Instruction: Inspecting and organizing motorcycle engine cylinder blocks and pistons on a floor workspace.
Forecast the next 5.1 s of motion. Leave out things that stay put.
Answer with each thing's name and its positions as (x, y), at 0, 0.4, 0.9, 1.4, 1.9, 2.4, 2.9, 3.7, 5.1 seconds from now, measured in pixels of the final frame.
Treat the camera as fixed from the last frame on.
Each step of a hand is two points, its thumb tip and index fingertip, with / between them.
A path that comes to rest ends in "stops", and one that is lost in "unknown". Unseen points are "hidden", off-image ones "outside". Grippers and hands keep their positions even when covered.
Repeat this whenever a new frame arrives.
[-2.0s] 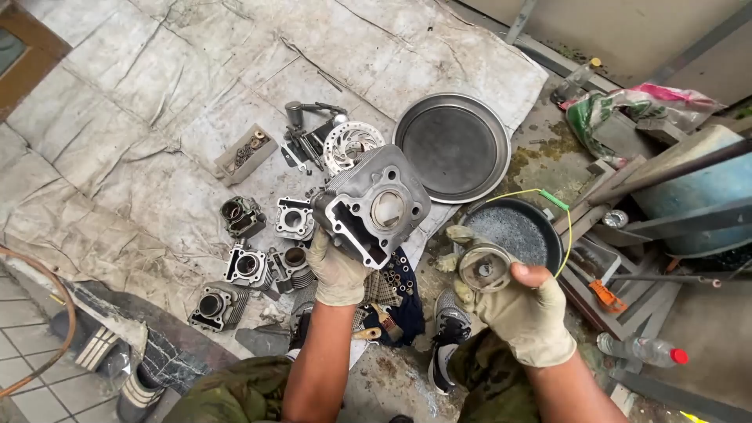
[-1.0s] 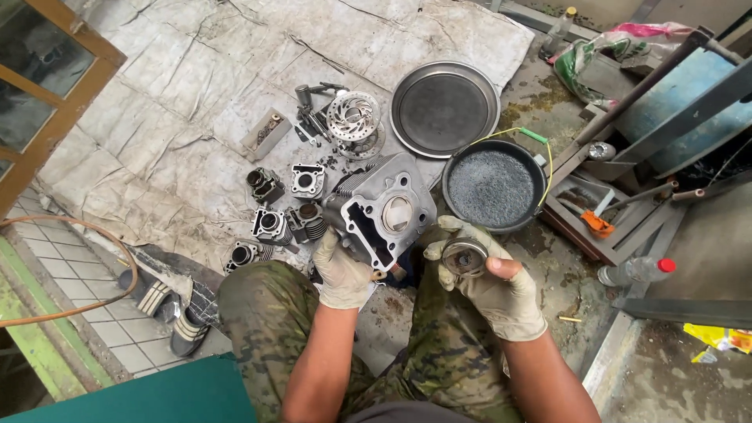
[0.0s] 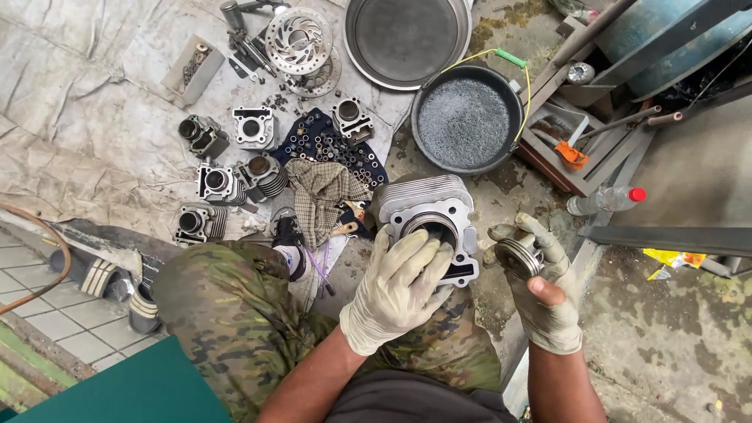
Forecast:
silver cylinder block with piston inside: (428, 230) (430, 230) (430, 231) (428, 233) (428, 231) (426, 230) (422, 227) (415, 239) (410, 240)
metal piston: (518, 256) (510, 260) (502, 258) (500, 257) (498, 252) (497, 251) (493, 250) (487, 260) (491, 262)
left hand: (451, 287)/(453, 250) (451, 283)/(443, 255) (454, 281)/(405, 240) (450, 282)/(404, 238) (456, 280)/(410, 227) (455, 278)/(408, 224) (462, 281)/(410, 202) (455, 297)/(395, 220) (435, 292)/(395, 203)
right hand: (535, 286)/(525, 219) (481, 283)/(571, 222) (471, 276)/(563, 229) (473, 276)/(561, 227) (471, 271)/(555, 221) (471, 271)/(547, 217) (511, 264)/(490, 219) (490, 245)/(451, 221) (502, 241)/(483, 216)

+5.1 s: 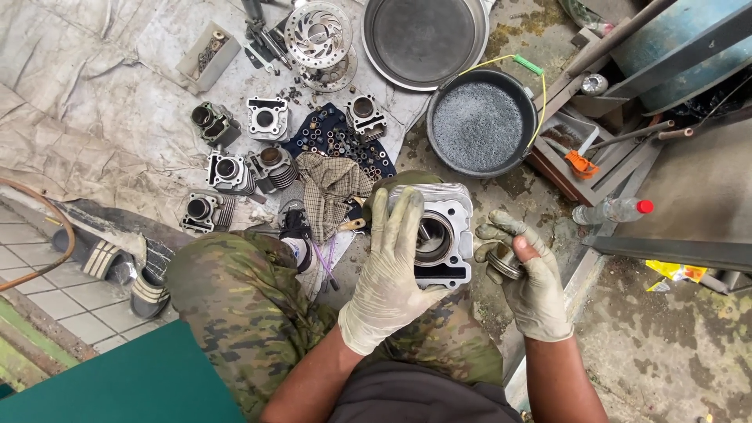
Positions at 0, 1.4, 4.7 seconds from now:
silver cylinder block with piston inside: (430, 235) (336, 190) (242, 89)
metal piston: (505, 262) (494, 207) hidden
left hand: (450, 288)/(420, 197) (358, 205)/(308, 167) (290, 190)/(265, 147)
right hand: (517, 241)/(498, 217) (491, 233)/(502, 172) unknown

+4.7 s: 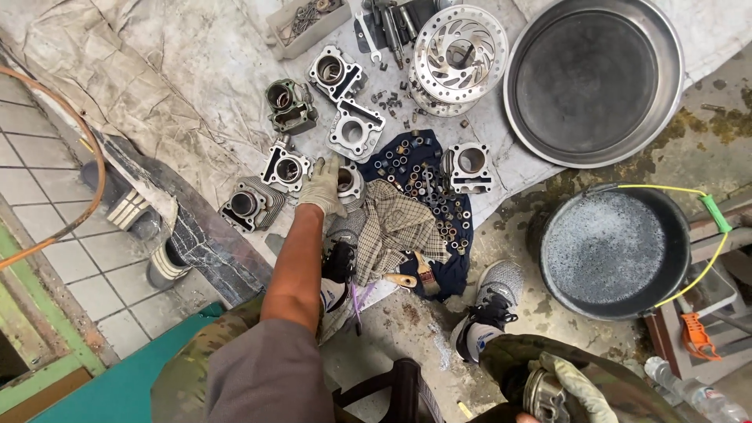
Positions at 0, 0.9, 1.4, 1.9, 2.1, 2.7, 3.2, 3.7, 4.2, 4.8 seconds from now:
bright silver finned cylinder block: (356, 130) (373, 133) (494, 314) outside outside outside outside outside outside outside
left hand: (346, 217)/(336, 156) (382, 135)/(344, 114) (415, 332)/(491, 268) outside outside outside outside outside outside outside

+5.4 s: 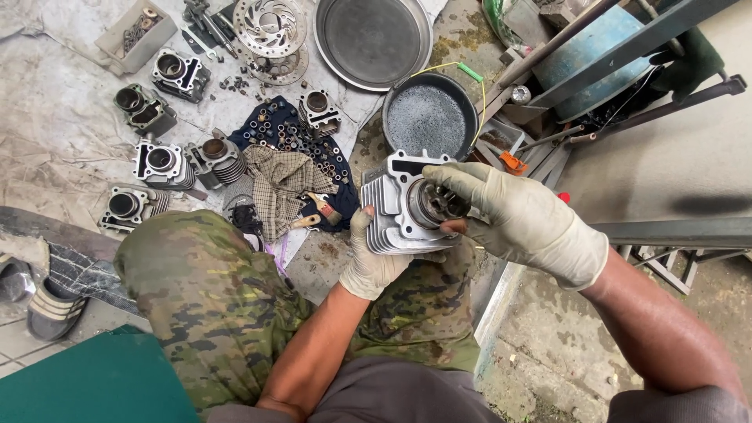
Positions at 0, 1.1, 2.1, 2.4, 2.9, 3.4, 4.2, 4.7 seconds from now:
metal piston: (447, 202) (446, 212) (461, 217) (458, 215) (469, 215) (466, 219) (457, 212) (447, 206)
bright silver finned cylinder block: (407, 204) (412, 208) (418, 218) (418, 216) (417, 215) (415, 218) (408, 217) (410, 207)
left hand: (370, 207)/(415, 177) (375, 213)/(412, 184) (389, 229)/(412, 208) (392, 229)/(417, 209) (390, 232)/(412, 211) (392, 234)/(407, 213) (386, 239)/(398, 220) (373, 213)/(402, 183)
right hand: (444, 230)/(428, 172) (459, 231)/(432, 193) (465, 251)/(449, 194) (460, 244)/(458, 191) (472, 266)/(491, 183) (473, 256)/(481, 189) (467, 250)/(463, 188) (459, 243)/(447, 187)

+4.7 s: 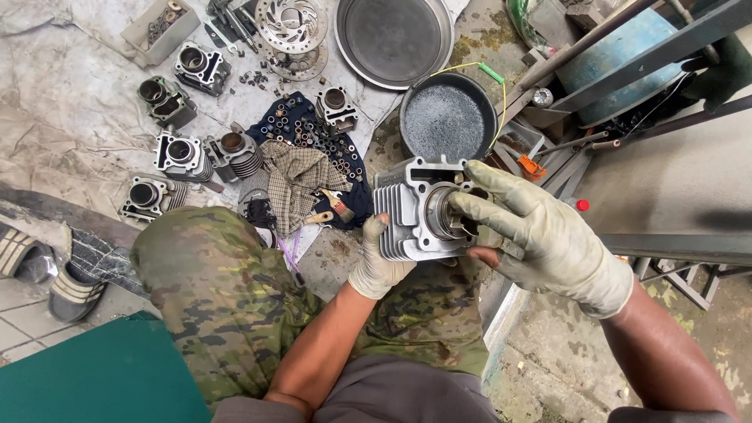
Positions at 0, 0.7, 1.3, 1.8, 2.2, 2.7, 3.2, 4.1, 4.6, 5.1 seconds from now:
metal piston: (461, 213) (474, 227) (467, 228) (377, 164) (328, 123) (271, 78) (261, 89) (202, 40) (195, 53) (197, 60)
bright silver finned cylinder block: (422, 210) (436, 221) (431, 221) (354, 177) (313, 140) (259, 95) (237, 81) stops
left hand: (384, 216)/(416, 186) (400, 216)/(452, 195) (393, 216)/(441, 197) (321, 167)/(358, 158) (279, 133)/(314, 139) (229, 86)/(250, 108) (198, 68)/(185, 86) (237, 206)/(248, 205) stops
right hand: (472, 251)/(461, 195) (476, 257)/(469, 204) (463, 266)/(466, 208) (367, 194)/(361, 147) (327, 147)/(318, 117) (264, 95)/(260, 75) (263, 101)/(258, 86) (201, 54)/(192, 35) (201, 63)/(181, 43) (206, 69)/(185, 50)

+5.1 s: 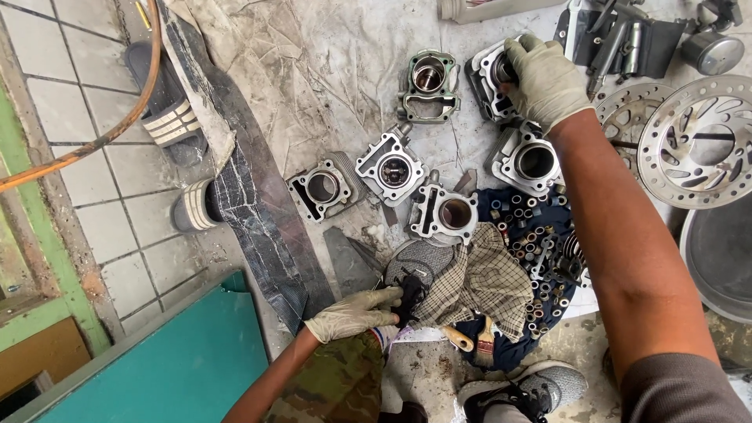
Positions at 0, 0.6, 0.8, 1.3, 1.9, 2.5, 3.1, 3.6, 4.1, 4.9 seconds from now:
metal piston: (506, 67) (508, 68) (508, 67) (508, 67) (506, 67) (547, 36) hidden hidden (488, 201) (499, 235)
grey cylinder block with rusty bore: (444, 214) (444, 214) (444, 214) (444, 214) (444, 214) (444, 214) (444, 214) (444, 214) (444, 214) (459, 213)
left hand: (398, 319)/(403, 289) (397, 317)/(401, 288) (396, 316)/(400, 287) (397, 317)/(402, 287) (399, 317)/(402, 286) (400, 318)/(405, 288) (401, 317)/(404, 287) (401, 317)/(404, 287) (408, 282)/(396, 265) (448, 228)/(430, 224)
right hand: (505, 87)/(507, 41) (511, 78)/(516, 55) (513, 79)/(516, 57) (510, 78)/(519, 50) (510, 81)/(515, 62) (559, 33)/(550, 23) (492, 135)/(504, 95) (491, 125)/(507, 93) (501, 199)/(486, 174) (497, 239)/(499, 221)

